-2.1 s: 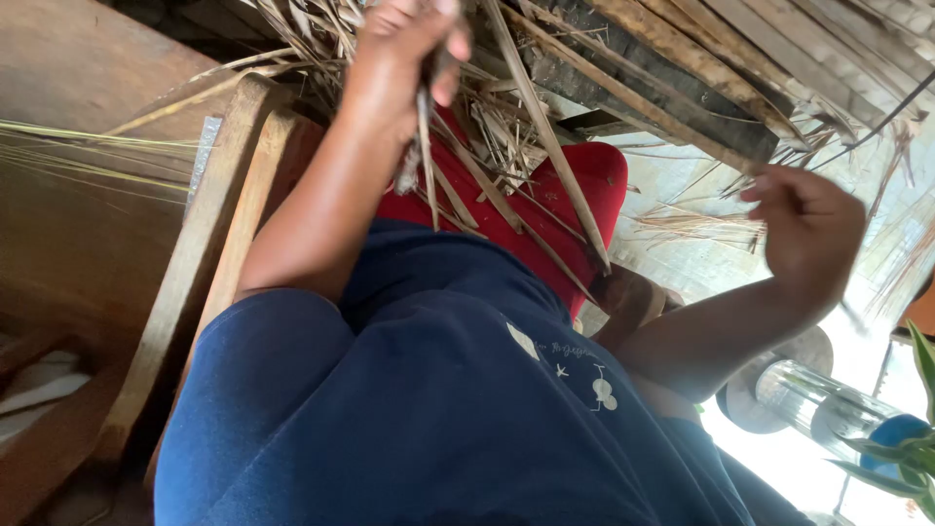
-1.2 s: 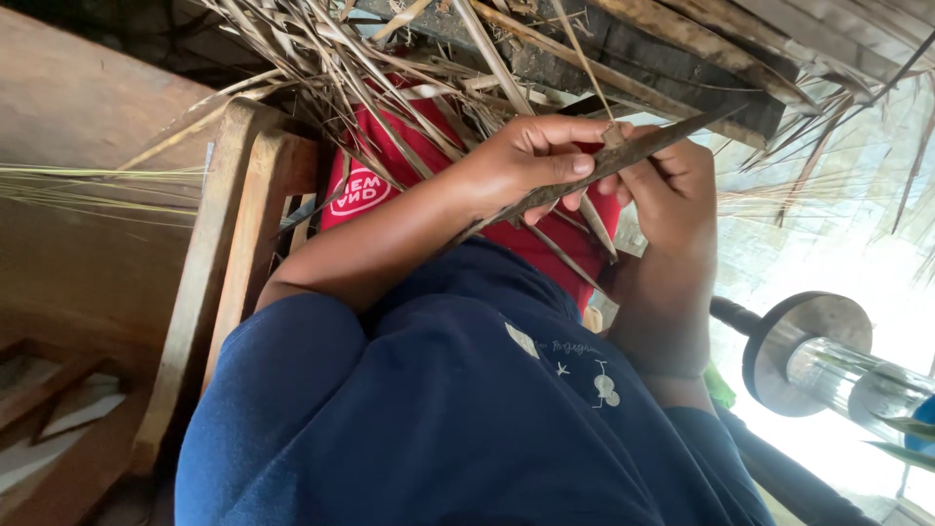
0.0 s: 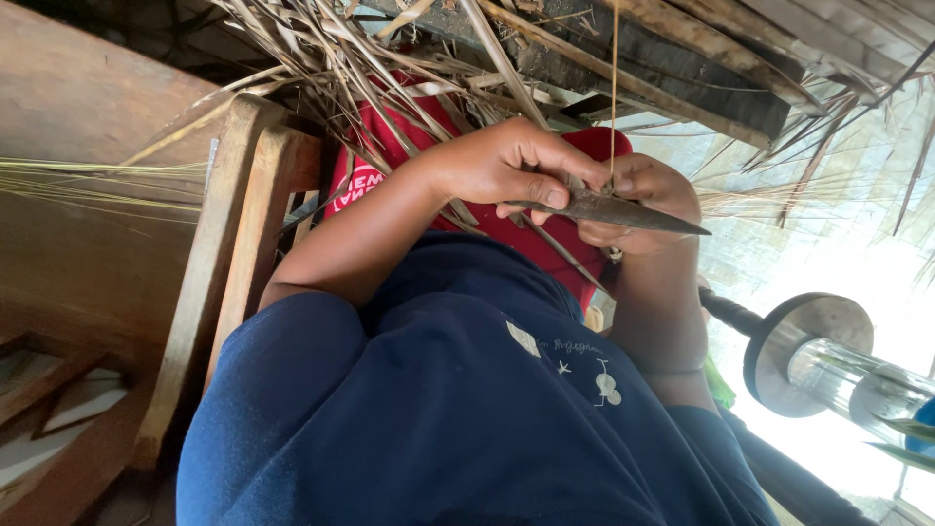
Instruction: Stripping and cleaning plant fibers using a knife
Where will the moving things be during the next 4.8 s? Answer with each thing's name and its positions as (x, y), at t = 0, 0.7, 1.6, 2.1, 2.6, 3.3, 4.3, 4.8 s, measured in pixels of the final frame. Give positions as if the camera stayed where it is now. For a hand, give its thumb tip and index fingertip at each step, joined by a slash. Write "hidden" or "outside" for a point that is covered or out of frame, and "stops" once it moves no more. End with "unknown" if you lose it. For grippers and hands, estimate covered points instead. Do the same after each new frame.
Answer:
long pointed knife: (596, 209) (607, 181) (603, 137) (588, 148) (559, 95) (588, 152) (590, 140) (603, 116)
thin dried palm leaf rib: (612, 164) (592, 147) (594, 110) (593, 116) (588, 114) (607, 106) (600, 101) (591, 107)
left hand: (566, 201)/(604, 184) (575, 181)/(607, 153) (580, 150)/(609, 114) (578, 153)/(603, 111) (550, 101)/(571, 67) (587, 140)/(603, 97) (587, 129)/(592, 84) (586, 117)/(587, 144)
right hand: (616, 191)/(603, 211) (592, 168)/(576, 161) (599, 131)/(590, 170) (593, 137)/(597, 177) (591, 128)/(600, 110) (612, 122)/(607, 102) (627, 130)/(611, 150) (602, 135)/(582, 149)

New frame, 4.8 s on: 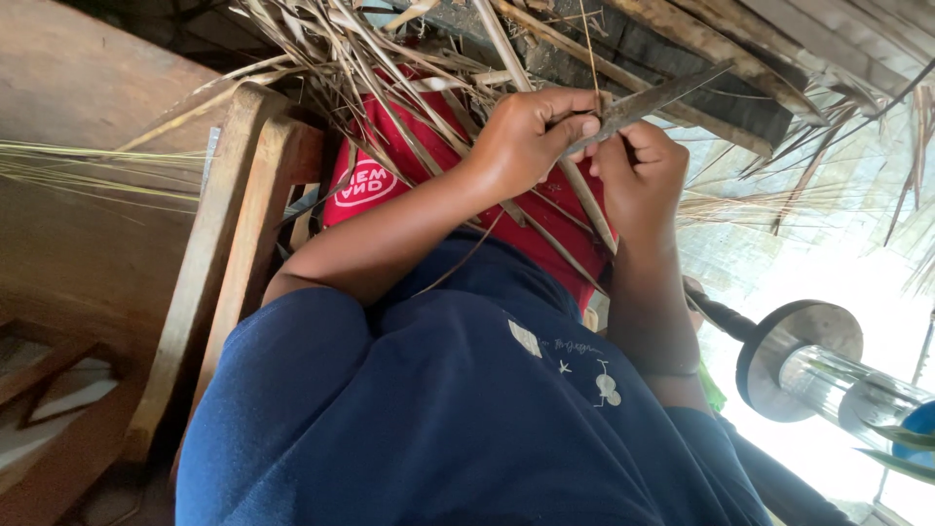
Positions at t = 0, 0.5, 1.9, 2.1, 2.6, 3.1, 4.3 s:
long pointed knife: (614, 118) (605, 125) (605, 110) (583, 79) (578, 123) (460, 79) (609, 143)
thin dried palm leaf rib: (600, 108) (597, 107) (587, 97) (594, 111) (578, 105) (610, 135) (621, 113)
left hand: (596, 119)/(597, 145) (585, 133)/(609, 112) (579, 122)/(594, 98) (557, 95)/(576, 75) (566, 121)/(588, 92) (476, 44)/(490, 24) (600, 139)/(620, 96)
right hand: (610, 137)/(590, 150) (598, 123)/(587, 139) (594, 135)/(593, 132) (599, 133)/(598, 123) (597, 136)/(591, 132) (620, 130)/(617, 123) (625, 119)/(618, 122)

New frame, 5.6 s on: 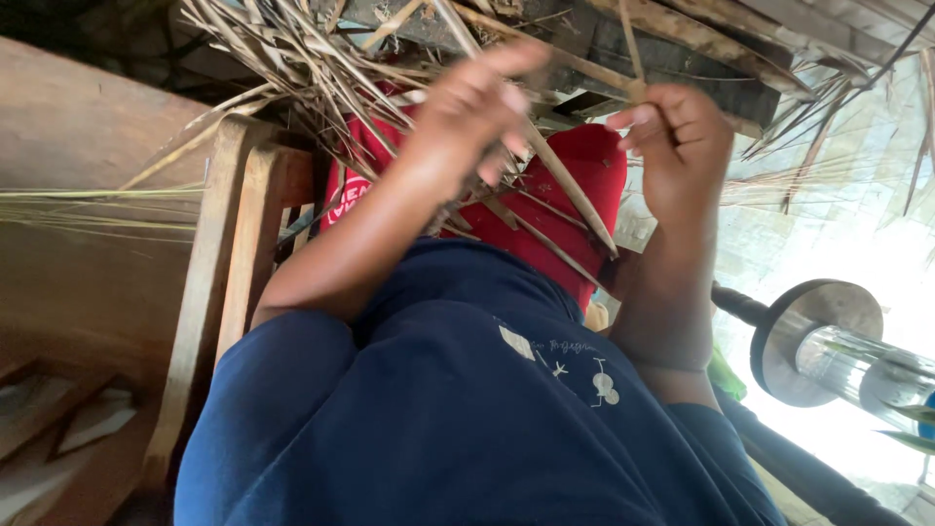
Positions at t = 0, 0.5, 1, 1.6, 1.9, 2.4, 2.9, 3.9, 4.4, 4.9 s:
long pointed knife: (504, 131) (595, 172) (592, 185) (595, 167) (598, 186) (607, 154) (590, 104) (569, 121) (582, 172) (572, 144)
thin dried palm leaf rib: (640, 88) (593, 132) (584, 142) (592, 134) (606, 152) (593, 127) (591, 112) (580, 109) (568, 138) (576, 115)
left hand: (528, 103)/(539, 54) (586, 165)/(618, 125) (569, 180)/(599, 158) (573, 164)/(601, 138) (576, 180)/(605, 157) (585, 153)/(602, 125) (564, 114)/(575, 90) (551, 126)/(573, 95) (560, 170)/(594, 144) (558, 147)/(582, 112)
right hand: (642, 103)/(637, 100) (600, 150)/(600, 139) (607, 168)/(616, 188) (599, 157)/(600, 176) (616, 162)/(618, 200) (598, 145)/(601, 177) (602, 138)/(580, 138) (591, 138)/(569, 142) (580, 161)/(578, 186) (577, 150)/(579, 173)

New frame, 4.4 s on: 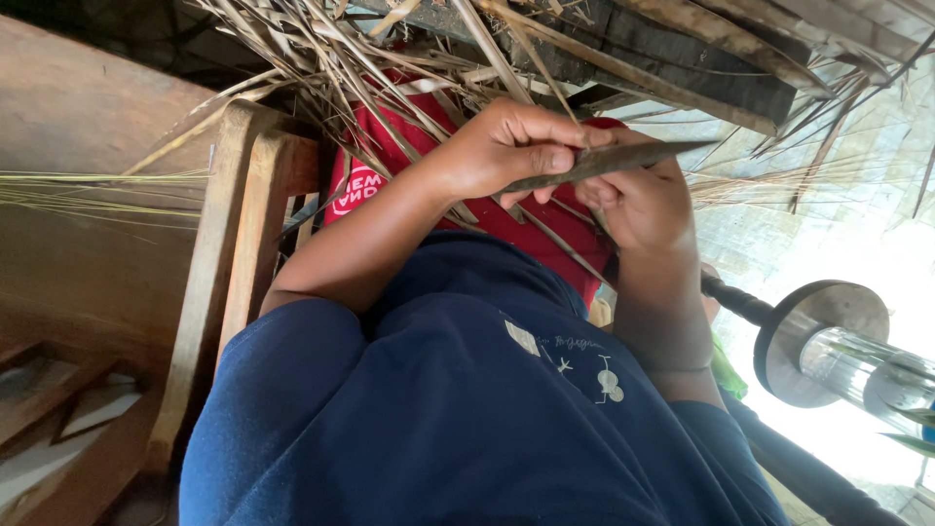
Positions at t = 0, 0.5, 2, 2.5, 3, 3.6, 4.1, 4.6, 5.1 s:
long pointed knife: (592, 164) (582, 136) (599, 121) (509, 87) (513, 119) (601, 72) (613, 90) (606, 106) (612, 111)
thin dried palm leaf rib: (579, 129) (587, 105) (587, 106) (605, 110) (634, 66) (636, 43) (621, 52) (635, 54) (652, 50)
left hand: (570, 161)/(605, 135) (568, 138)/(594, 102) (575, 150)/(599, 107) (520, 79)/(532, 32) (544, 101)/(552, 20) (597, 89)/(612, 18) (601, 102)/(623, 58) (600, 111)/(622, 67) (591, 129)/(618, 79)
right hand: (590, 152)/(587, 178) (586, 142)/(588, 165) (595, 130)/(589, 150) (600, 129)/(604, 102) (645, 87)/(629, 73) (653, 64)/(644, 37) (639, 85)/(619, 95) (652, 75)/(644, 60) (669, 66)/(656, 65)

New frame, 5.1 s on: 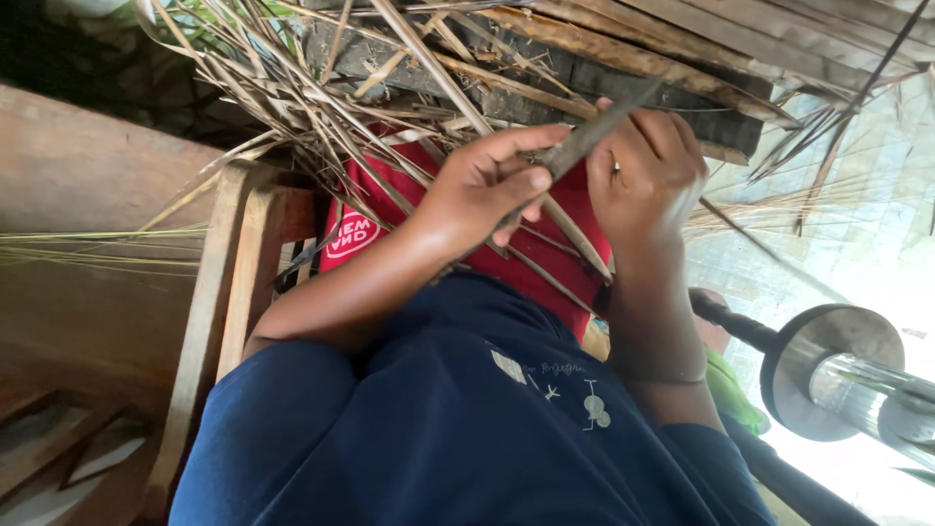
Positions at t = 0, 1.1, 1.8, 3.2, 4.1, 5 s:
long pointed knife: (560, 161) (537, 149) (538, 148) (562, 153) (555, 149) (551, 159)
thin dried palm leaf rib: (590, 105) (608, 90) (624, 92) (557, 110) (559, 120) (556, 133)
left hand: (541, 177)/(562, 132) (519, 167)/(532, 127) (516, 167)/(527, 129) (554, 151)/(559, 121) (546, 156)/(562, 124) (532, 169)/(559, 129)
right hand: (606, 119)/(596, 117) (622, 108)/(613, 145) (628, 106)/(616, 122) (553, 134)/(566, 124) (575, 137)/(563, 158) (561, 149)/(558, 157)

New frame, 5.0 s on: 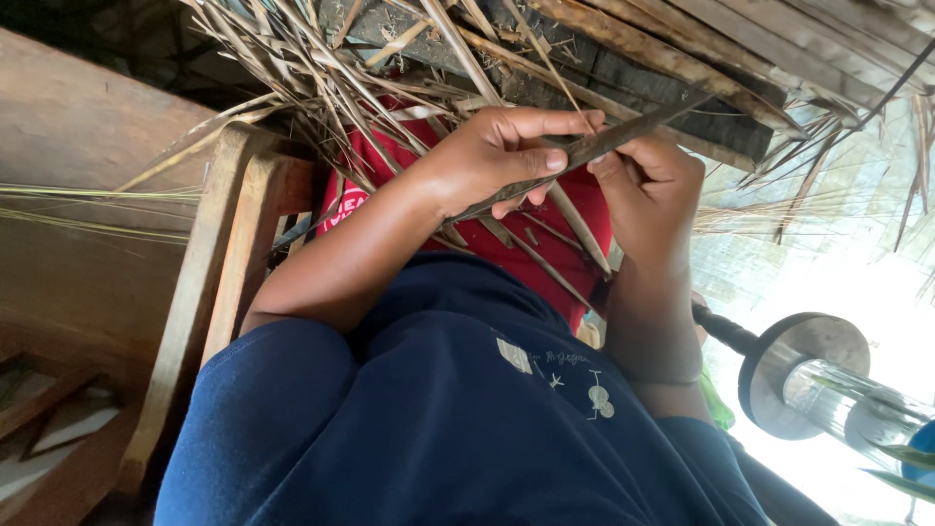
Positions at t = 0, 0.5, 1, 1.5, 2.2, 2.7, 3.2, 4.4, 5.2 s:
long pointed knife: (584, 152) (598, 139) (596, 149) (490, 109) (297, 48) (621, 153) (607, 144) (626, 136) (625, 146)
thin dried palm leaf rib: (590, 126) (586, 117) (584, 127) (633, 160) (905, 155) (623, 107) (615, 103) (618, 105) (627, 105)
left hand: (564, 161)/(596, 122) (578, 151)/(591, 107) (576, 157)/(603, 122) (498, 93)/(514, 64) outside (603, 164)/(624, 111) (598, 146)/(615, 107) (600, 141)/(612, 107) (596, 159)/(618, 120)
right hand: (594, 143)/(589, 151) (596, 145)/(592, 156) (594, 139)/(592, 144) (643, 168)/(640, 157) (931, 162)/outside (620, 139)/(622, 127) (625, 124)/(627, 120) (636, 140)/(615, 152) (630, 139)/(625, 175)

